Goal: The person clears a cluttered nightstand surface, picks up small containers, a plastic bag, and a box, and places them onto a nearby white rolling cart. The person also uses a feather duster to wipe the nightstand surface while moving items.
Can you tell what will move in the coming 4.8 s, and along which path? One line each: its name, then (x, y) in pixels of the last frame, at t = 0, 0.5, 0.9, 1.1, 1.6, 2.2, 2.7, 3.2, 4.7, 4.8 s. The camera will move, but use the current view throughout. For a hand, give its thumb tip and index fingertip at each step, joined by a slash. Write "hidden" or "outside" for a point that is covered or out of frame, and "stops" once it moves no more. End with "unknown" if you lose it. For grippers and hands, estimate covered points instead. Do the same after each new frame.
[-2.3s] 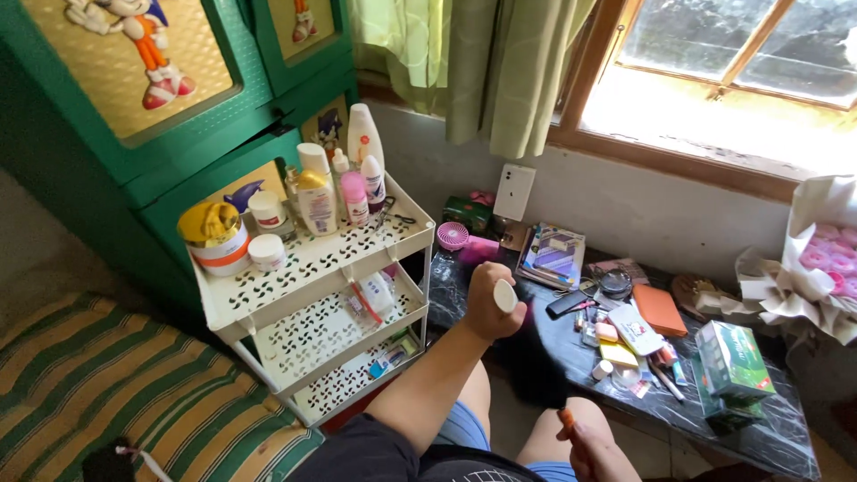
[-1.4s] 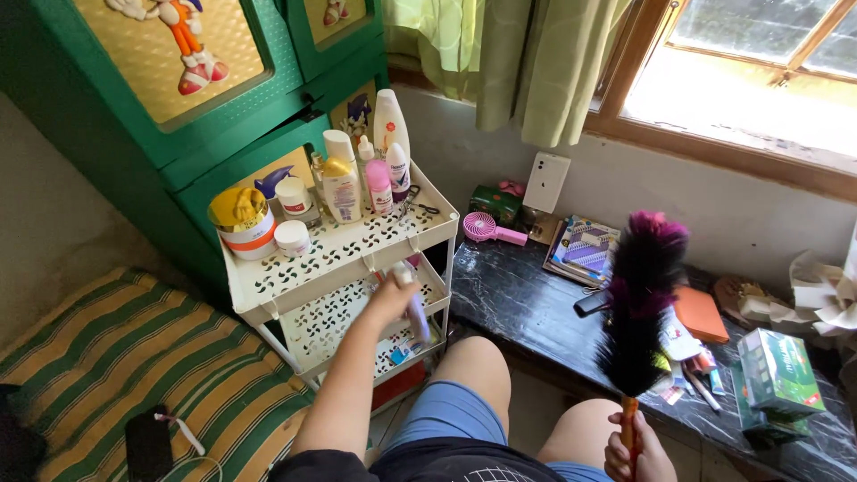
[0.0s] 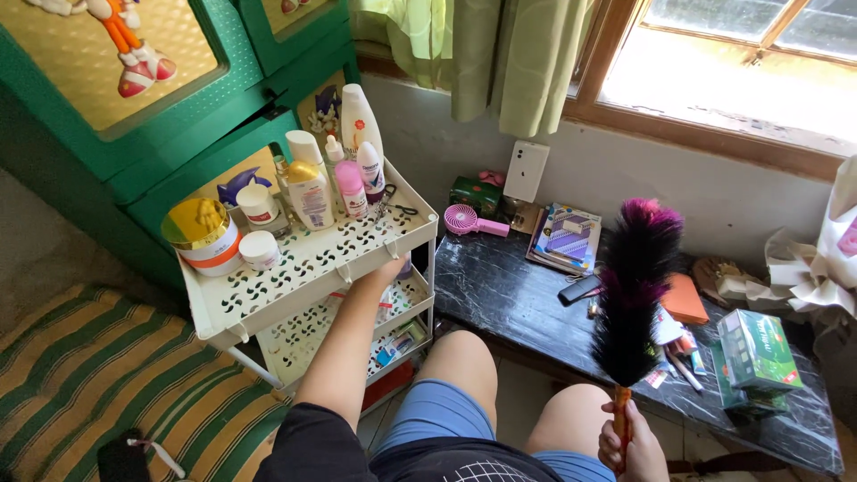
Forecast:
black and pink feather duster: (633, 301) (636, 301) (630, 299) (662, 303) (745, 332) (698, 333) (558, 312) (635, 304) (721, 322) (721, 324)
small white-capped bottle: (612, 356) (612, 356) (612, 356) (612, 356) (612, 356) (596, 329) (558, 312) (495, 283) (402, 269) (402, 269)
clear plastic bag with red zip: (390, 303) (377, 295) (386, 294) (379, 291) (357, 284) stops
left hand: (406, 250)/(396, 228) (384, 288)/(362, 266) (384, 296)/(375, 257) (406, 296)/(391, 270) (551, 374)/(547, 357) (603, 339)/(601, 323) (539, 255)/(547, 245) (501, 283)/(490, 269) (516, 303)/(510, 296) (544, 311)/(537, 304)
right hand: (632, 403)/(604, 408) (633, 403)/(606, 408) (631, 403)/(605, 409) (648, 406)/(621, 408) (694, 423)/(665, 416) (679, 427)/(653, 423) (618, 405)/(619, 400) (617, 403)/(590, 420) (670, 413)/(642, 409) (667, 416)/(640, 413)

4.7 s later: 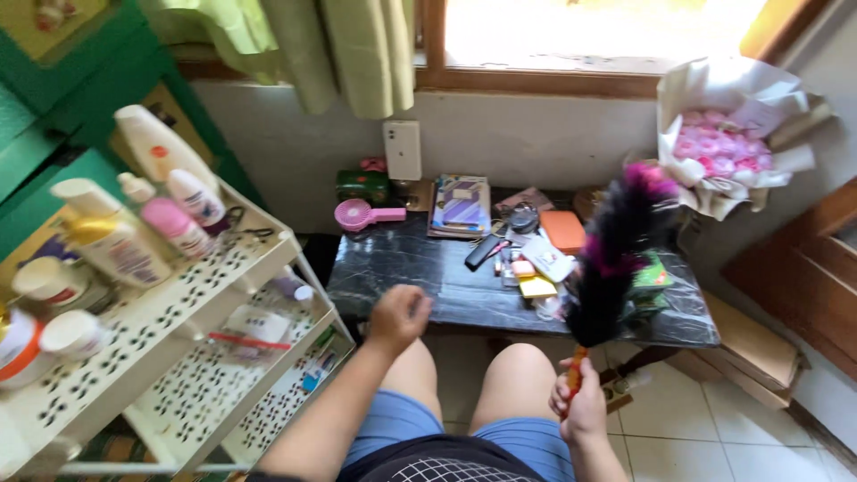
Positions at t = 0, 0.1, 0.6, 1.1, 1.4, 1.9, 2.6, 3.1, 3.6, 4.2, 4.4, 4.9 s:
black and pink feather duster: (612, 265) (613, 266) (568, 297) (526, 284) (501, 295) (582, 255) (563, 253) (564, 261) (552, 265) (540, 267) (540, 264) (709, 284)
flat black case: (482, 252) (482, 252) (472, 258) (474, 252) (455, 256) (432, 297) (268, 328) (280, 323) (285, 315) stops
clear plastic bag with red zip: (252, 335) (252, 335) (252, 335) (252, 335) (252, 335) (252, 335) (252, 335) (252, 335) (252, 354) (248, 352) (254, 346) (254, 346)
left hand: (428, 302)/(420, 298) (461, 299)/(453, 293) (463, 276)/(460, 266) (464, 265)/(467, 259) (446, 257)/(456, 260) (420, 294)/(435, 291) (274, 320)/(268, 323) (300, 323)/(290, 314) (293, 358)/(281, 327) (306, 345)/(286, 319) (337, 356)/(328, 327) (477, 359)/(476, 337)
right hand: (590, 362)/(567, 365) (589, 365)/(566, 369) (569, 391)/(552, 396) (558, 365)/(565, 362) (554, 369)/(558, 363) (587, 365)/(591, 362) (588, 361)/(586, 356) (591, 368)/(587, 362) (582, 373)/(578, 368) (576, 375)/(573, 368) (577, 371)/(573, 364) (656, 391)/(633, 384)

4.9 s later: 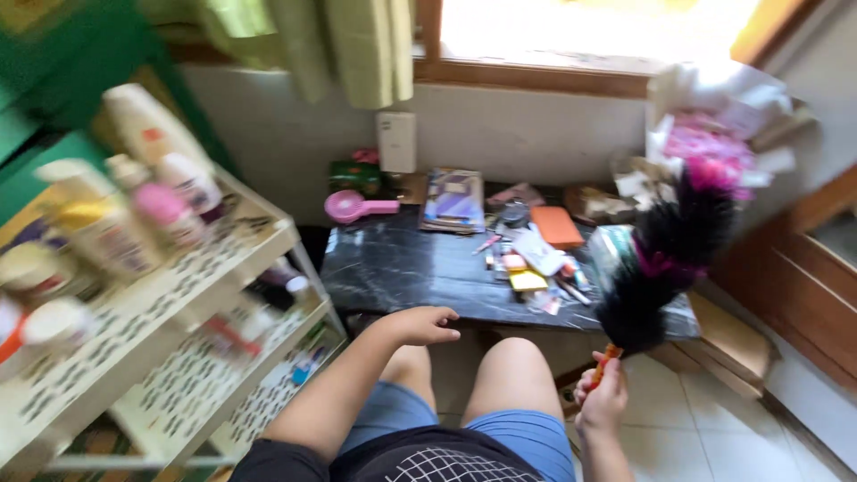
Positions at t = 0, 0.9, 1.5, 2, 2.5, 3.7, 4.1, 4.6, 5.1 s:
black and pink feather duster: (666, 265) (661, 292) (527, 316) (418, 336) (316, 376) (312, 395) (317, 405) (310, 366) (315, 359)
green tea box: (613, 252) (644, 240) (492, 276) (283, 447) outside (254, 419) (249, 417) hidden hidden
left hand: (456, 337)/(455, 319) (617, 278)/(599, 276) (474, 296)/(474, 292) (280, 454)/(281, 454) outside (269, 414)/(292, 420) (257, 409)/(278, 411) (272, 376)/(259, 374) (269, 395)/(250, 383)
right hand: (618, 362)/(598, 358) (658, 388)/(654, 384) unknown

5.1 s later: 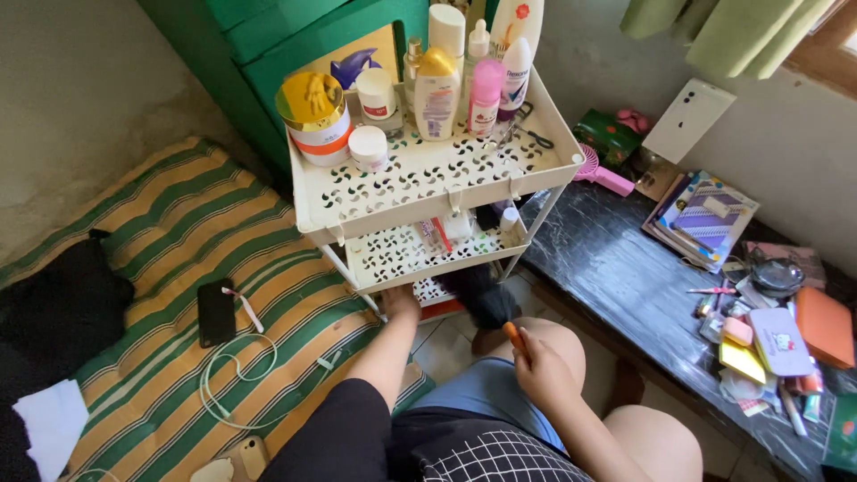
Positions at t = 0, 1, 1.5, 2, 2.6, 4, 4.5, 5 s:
black and pink feather duster: (479, 293) (482, 298) (489, 302) (693, 345) outside outside outside outside
green tea box: (844, 435) (844, 435) (844, 435) (844, 435) (831, 403) outside outside outside
left hand: (411, 287)/(402, 268) (406, 289)/(399, 268) (413, 291)/(403, 270) (568, 335)/(579, 320) outside outside outside outside
right hand: (518, 353)/(521, 328) (523, 359)/(528, 335) (533, 369)/(538, 346) outside/(789, 471) outside outside outside outside

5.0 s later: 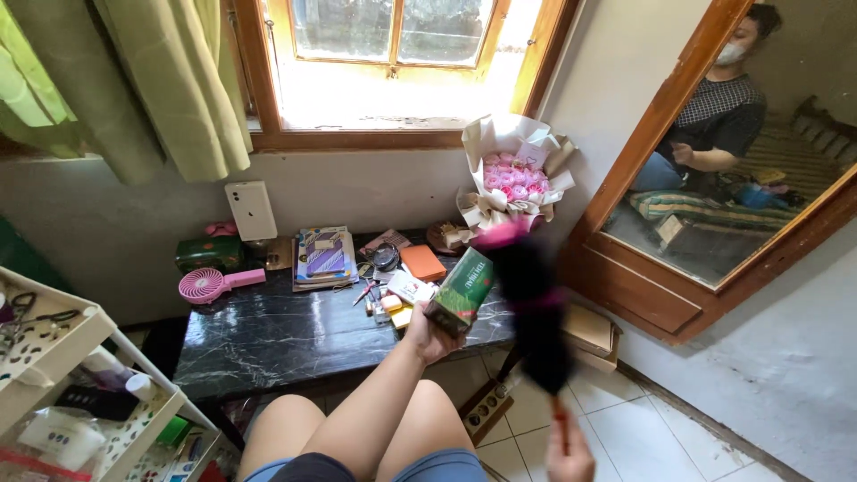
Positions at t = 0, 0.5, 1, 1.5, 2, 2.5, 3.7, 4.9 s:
black and pink feather duster: (533, 311) (549, 303) (479, 335) (467, 320) (504, 303) (480, 313) (323, 393) (221, 427)
green tea box: (461, 291) (478, 321) (449, 317) (422, 312) (432, 299) (427, 282) outside hidden
left hand: (433, 299)/(465, 299) (441, 311)/(461, 302) (432, 287)/(460, 296) (406, 287)/(429, 293) (411, 317)/(404, 296) (395, 312)/(399, 282) outside outside
right hand: (554, 422)/(563, 407) (577, 418)/(581, 405) (546, 428)/(558, 405) (524, 420)/(532, 402) (523, 400)/(531, 384) (511, 395)/(509, 388) (437, 420)/(430, 405) (299, 445)/(300, 424)

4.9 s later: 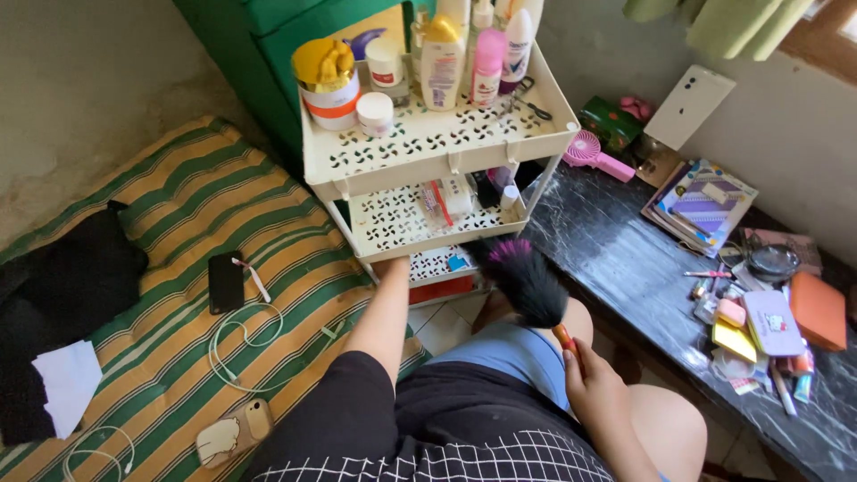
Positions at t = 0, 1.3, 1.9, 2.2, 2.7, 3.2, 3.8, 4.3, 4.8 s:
black and pink feather duster: (526, 284) (522, 289) (518, 292) (515, 300) (839, 324) (750, 346) outside outside outside
orange wallet: (820, 311) (820, 311) (820, 311) (820, 311) (820, 311) (820, 311) (820, 311) (836, 309) outside
left hand: (421, 247)/(377, 242) (440, 291)/(420, 272) (419, 287)/(411, 279) (454, 306)/(449, 301) (575, 301)/(573, 294) (668, 333)/(663, 338) (647, 339)/(655, 336) (805, 316)/(779, 298) (837, 320)/(809, 300)
right hand: (566, 355)/(574, 339) (567, 362)/(576, 346) (566, 367)/(573, 351) (588, 378)/(590, 363) outside/(819, 467) (765, 476)/(765, 464) outside/(805, 471) outside outside

